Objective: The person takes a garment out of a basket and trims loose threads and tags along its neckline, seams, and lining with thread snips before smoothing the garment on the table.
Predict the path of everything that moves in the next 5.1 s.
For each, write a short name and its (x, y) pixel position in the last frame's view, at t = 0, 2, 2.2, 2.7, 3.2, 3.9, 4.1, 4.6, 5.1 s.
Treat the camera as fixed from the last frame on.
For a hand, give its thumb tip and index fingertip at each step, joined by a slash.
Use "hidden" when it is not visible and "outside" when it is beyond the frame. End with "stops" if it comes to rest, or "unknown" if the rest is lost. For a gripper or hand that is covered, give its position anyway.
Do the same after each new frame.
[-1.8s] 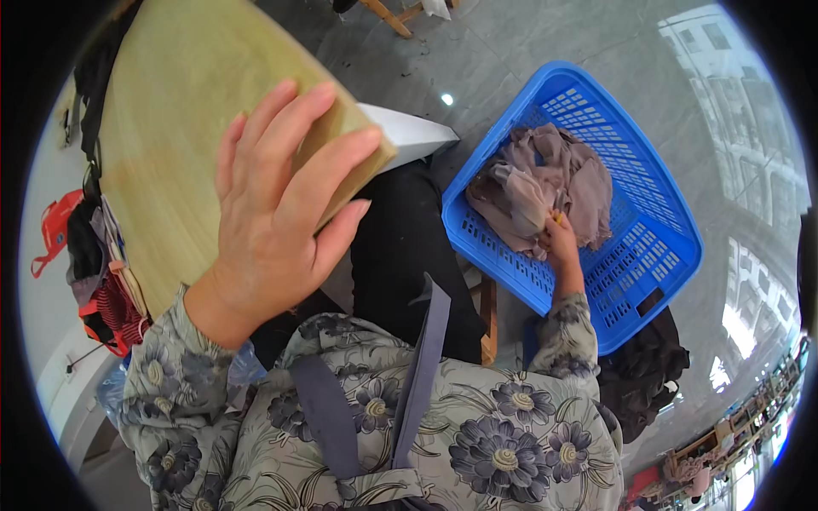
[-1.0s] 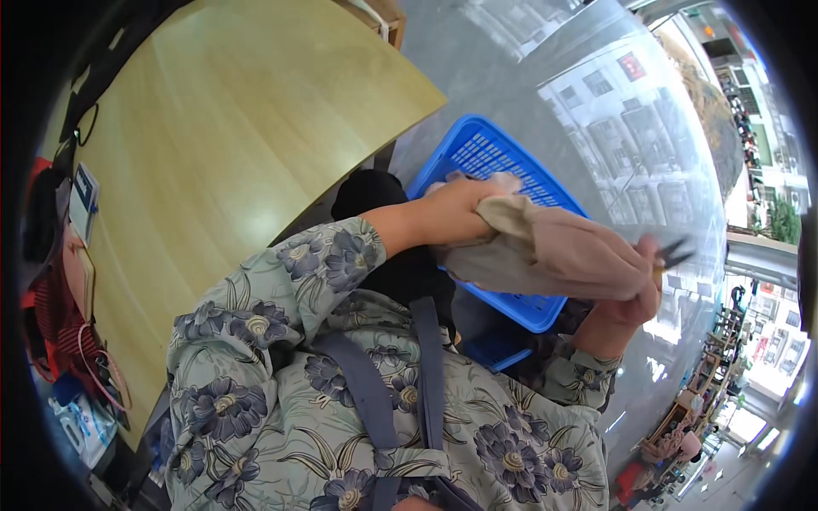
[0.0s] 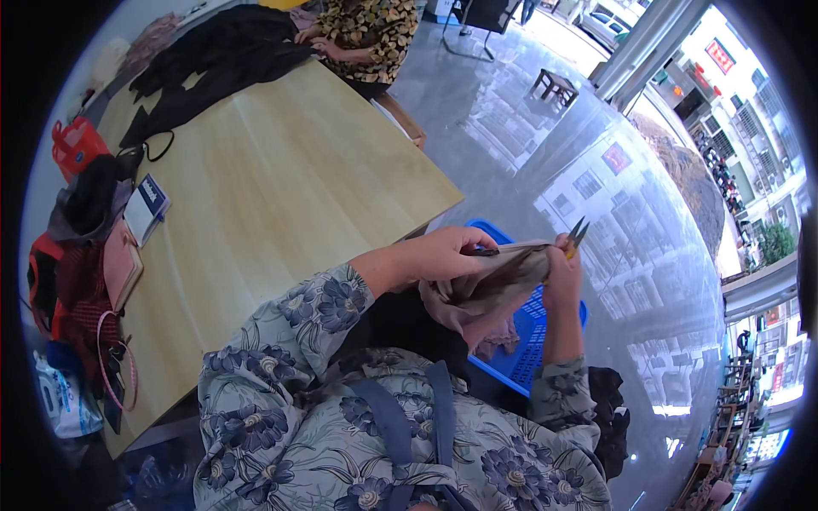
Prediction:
pink blouse with gold trim: (486, 291) (305, 249) (313, 262) (314, 300) (329, 302) (328, 315) (326, 313) (317, 305) (308, 310)
yellow-handled thread snips: (574, 240) hidden (362, 51) (335, 178) (352, 176) (305, 199) (315, 206) (301, 204) (295, 225)
right hand: (549, 247)/(554, 246) outside (365, 67)/(352, 59) (340, 191)/(338, 186) (348, 196)/(348, 187) (306, 209)/(309, 197) (311, 213)/(313, 203) (305, 208)/(308, 200) (290, 232)/(290, 214)

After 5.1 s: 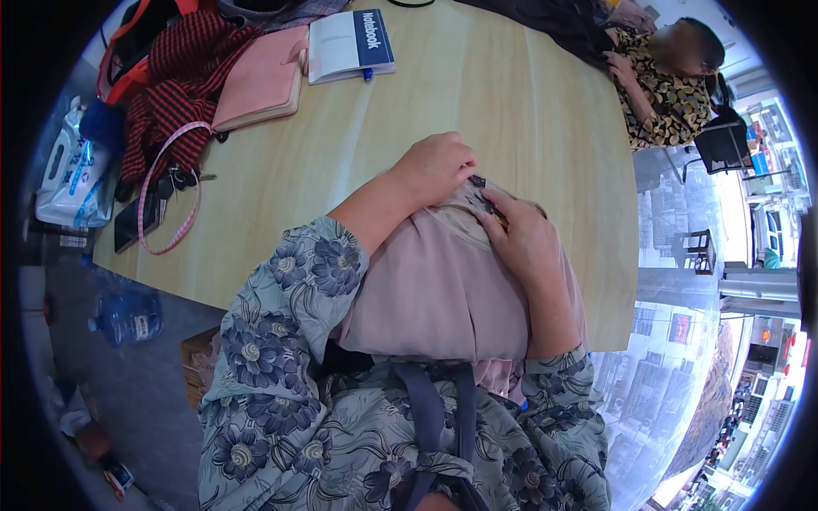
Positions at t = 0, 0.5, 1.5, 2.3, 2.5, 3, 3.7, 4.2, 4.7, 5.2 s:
yellow-handled thread snips: (493, 210) (495, 210) (503, 181) (484, 209) (483, 210) (487, 208) (501, 169) (505, 179) (511, 188) (506, 191)
left hand: (469, 166)/(470, 166) (465, 167)/(463, 166) (480, 158)/(479, 156) (466, 170)/(465, 171) (467, 171)/(466, 172) (468, 149)/(465, 147) (485, 124)/(483, 126) (439, 96)/(446, 89) (451, 175)/(447, 165) (445, 176)/(443, 171)
right hand: (487, 213)/(494, 195) (486, 212)/(491, 190) (506, 189)/(510, 175) (477, 215)/(481, 188) (478, 216)/(481, 188) (479, 213)/(482, 187) (496, 176)/(500, 160) (497, 187)/(506, 173) (500, 194)/(510, 179) (494, 199)/(506, 179)

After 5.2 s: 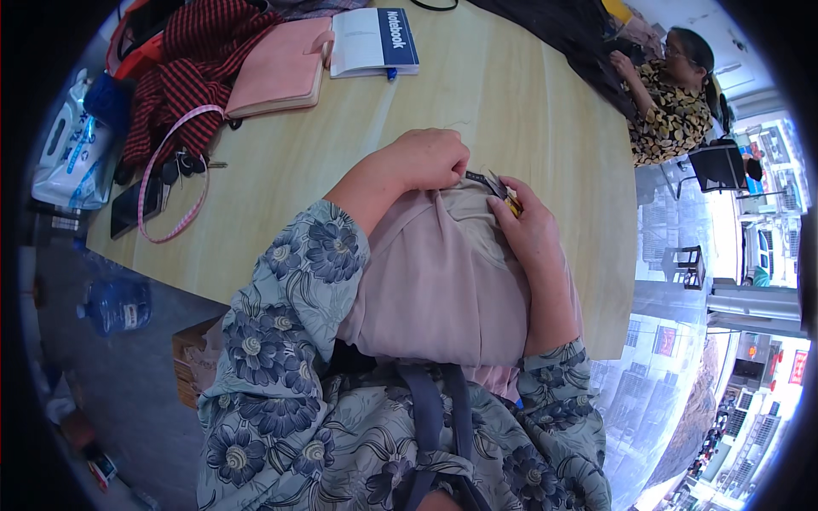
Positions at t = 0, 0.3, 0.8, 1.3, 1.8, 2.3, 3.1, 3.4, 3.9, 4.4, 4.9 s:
pink blouse with gold trim: (445, 275) (445, 273) (448, 276) (449, 278) (452, 279) (452, 280) (451, 282) (463, 291) (457, 289) (459, 285) (470, 289)
yellow-handled thread snips: (505, 194) (501, 182) (515, 174) (533, 197) (524, 205) (521, 197) (513, 196) (510, 190) (518, 208) (537, 208) (571, 236)
left hand: (452, 178)/(450, 173) (465, 165)/(463, 163) (495, 164)/(492, 159) (498, 163)/(494, 155) (499, 161)/(497, 154) (497, 160)/(499, 156) (483, 179)/(481, 171) (485, 183)/(483, 174) (492, 183)/(498, 173) (493, 187)/(501, 181) (482, 187)/(498, 188)
right hand: (494, 200)/(506, 183) (494, 189)/(505, 177) (501, 177)/(499, 182) (522, 202)/(528, 189) (517, 208)/(524, 198) (516, 202)/(522, 193) (505, 202)/(515, 192) (512, 198)/(516, 189) (512, 205)/(521, 195) (523, 204)/(527, 202) (557, 233)/(559, 232)

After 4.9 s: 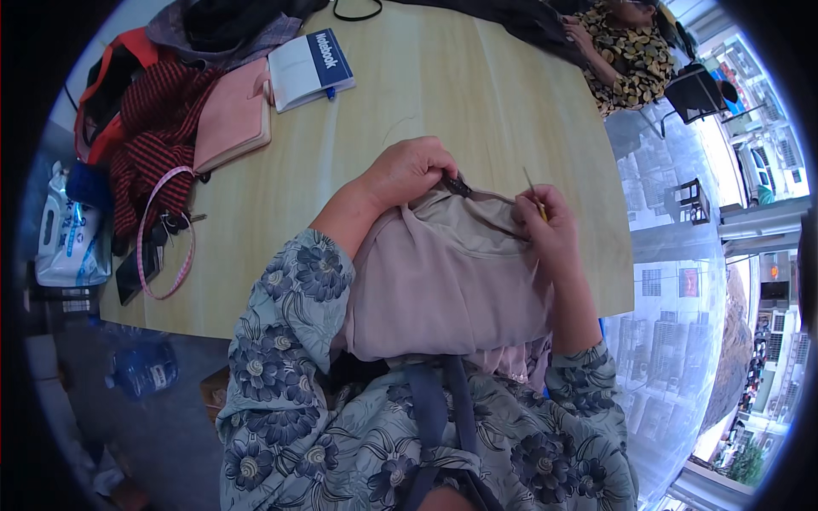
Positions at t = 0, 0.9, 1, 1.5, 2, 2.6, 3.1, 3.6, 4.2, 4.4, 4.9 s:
yellow-handled thread snips: (536, 198) (492, 175) (490, 175) (483, 186) (488, 179) (503, 180) (489, 173) (511, 166) (560, 267) (544, 253) (546, 239)
left hand: (434, 174)/(450, 171) (456, 178)/(454, 171) (456, 177)/(456, 170) (456, 179)/(458, 172) (455, 172)/(451, 170) (455, 160)/(453, 158) (458, 158)/(454, 151) (449, 151)/(448, 144) (497, 199)/(500, 188) (512, 243)/(513, 229) (514, 228)/(508, 226)
right hand: (519, 199)/(523, 197) (475, 182)/(482, 177) (474, 183)/(482, 177) (473, 188)/(478, 182) (474, 185)/(481, 179) (491, 184)/(497, 166) (484, 178)/(487, 168) (511, 179)/(514, 170) (543, 266)/(552, 253) (535, 253)/(542, 243) (538, 241)/(540, 240)

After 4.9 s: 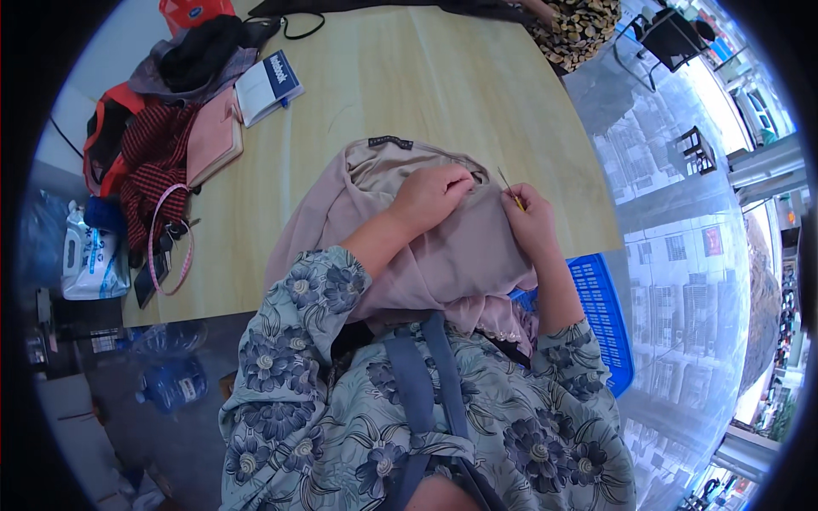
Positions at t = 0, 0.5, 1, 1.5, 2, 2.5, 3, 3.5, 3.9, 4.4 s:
pink blouse with gold trim: (428, 249) (429, 249) (428, 250) (443, 249) (437, 248) (424, 254) (427, 253) (425, 251) (422, 253) (406, 252)
yellow-handled thread snips: (514, 194) (513, 190) (511, 190) (483, 187) (490, 196) (503, 192) (507, 191) (490, 191) (490, 196) (506, 191)
left hand: (470, 186)/(466, 187) (467, 179)/(467, 181) (464, 175)/(467, 182) (462, 188)/(459, 187) (465, 195)/(461, 190) (466, 184)/(464, 186) (469, 182)/(468, 182) (474, 182)/(471, 183) (472, 181)/(470, 182) (439, 156)/(438, 157)
right hand: (504, 198)/(509, 197) (505, 192)/(507, 194) (494, 192)/(495, 185) (476, 190)/(479, 188) (483, 196)/(486, 187) (492, 196)/(494, 195) (503, 199)/(507, 182) (498, 198)/(502, 187) (494, 201)/(499, 191) (504, 203)/(512, 187)

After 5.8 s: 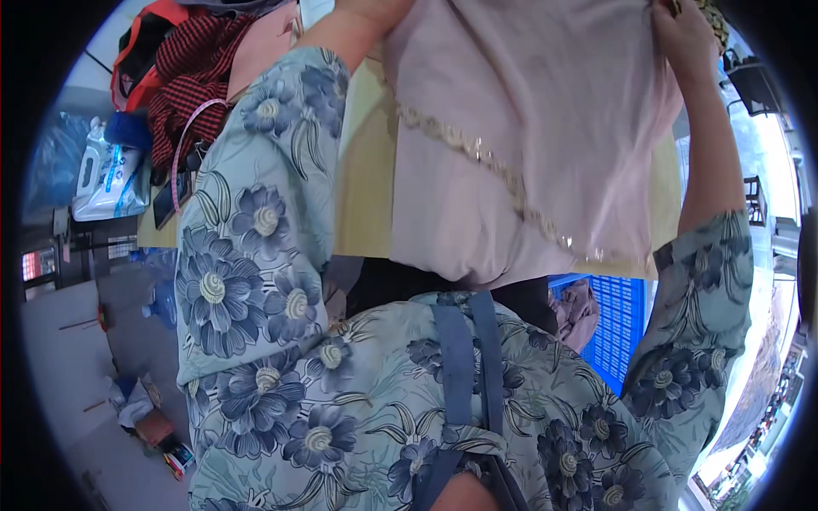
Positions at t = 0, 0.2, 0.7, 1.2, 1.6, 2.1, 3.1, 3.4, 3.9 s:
pink blouse with gold trim: (524, 128) (515, 130) (506, 121) (489, 130) (500, 127) (492, 127) (533, 121) (555, 124) (557, 124)
yellow-handled thread snips: (674, 6) (670, 65) (613, 232) (606, 209) (613, 212) (603, 221) (567, 230) (576, 245) (576, 241)
left hand: outside (441, 4)/outside (532, 187)/(535, 184) (456, 133)/(460, 140) (448, 146)/(445, 132) (555, 219)/(557, 216) (545, 210)/(553, 206) (560, 231)/(565, 225) (569, 236)/(571, 229)
right hand: (657, 7)/(667, 10) (637, 45)/(640, 43) (602, 226)/(610, 217) (590, 212)/(598, 203) (587, 221)/(592, 200) (579, 227)/(580, 218) (565, 234)/(572, 225) (570, 250)/(577, 245) (574, 256)/(576, 252)

